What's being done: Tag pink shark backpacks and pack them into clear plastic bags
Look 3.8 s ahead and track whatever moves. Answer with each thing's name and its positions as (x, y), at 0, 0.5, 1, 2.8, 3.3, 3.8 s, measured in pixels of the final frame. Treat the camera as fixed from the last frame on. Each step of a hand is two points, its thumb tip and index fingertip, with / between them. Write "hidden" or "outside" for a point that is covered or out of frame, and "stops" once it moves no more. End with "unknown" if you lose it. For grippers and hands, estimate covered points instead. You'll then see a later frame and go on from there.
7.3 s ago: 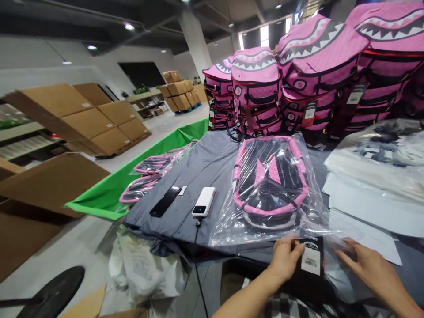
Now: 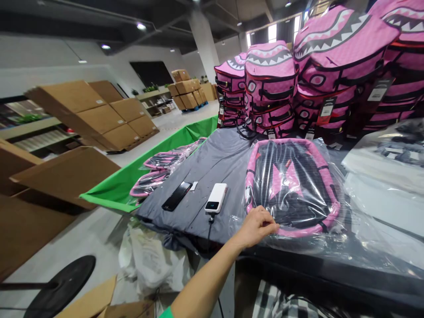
left hand: (278, 227)/(275, 234) (278, 226)/(274, 234) (279, 226)/(277, 232) (257, 219)/(256, 219) stops

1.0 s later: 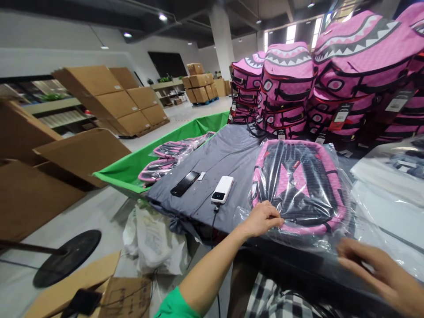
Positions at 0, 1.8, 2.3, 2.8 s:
left hand: (283, 223)/(280, 229) (261, 214)/(260, 214) stops

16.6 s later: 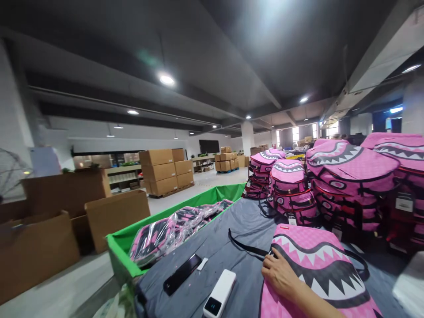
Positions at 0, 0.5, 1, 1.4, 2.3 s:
pink shark backpack: hidden (309, 283) outside (315, 293) (332, 290)

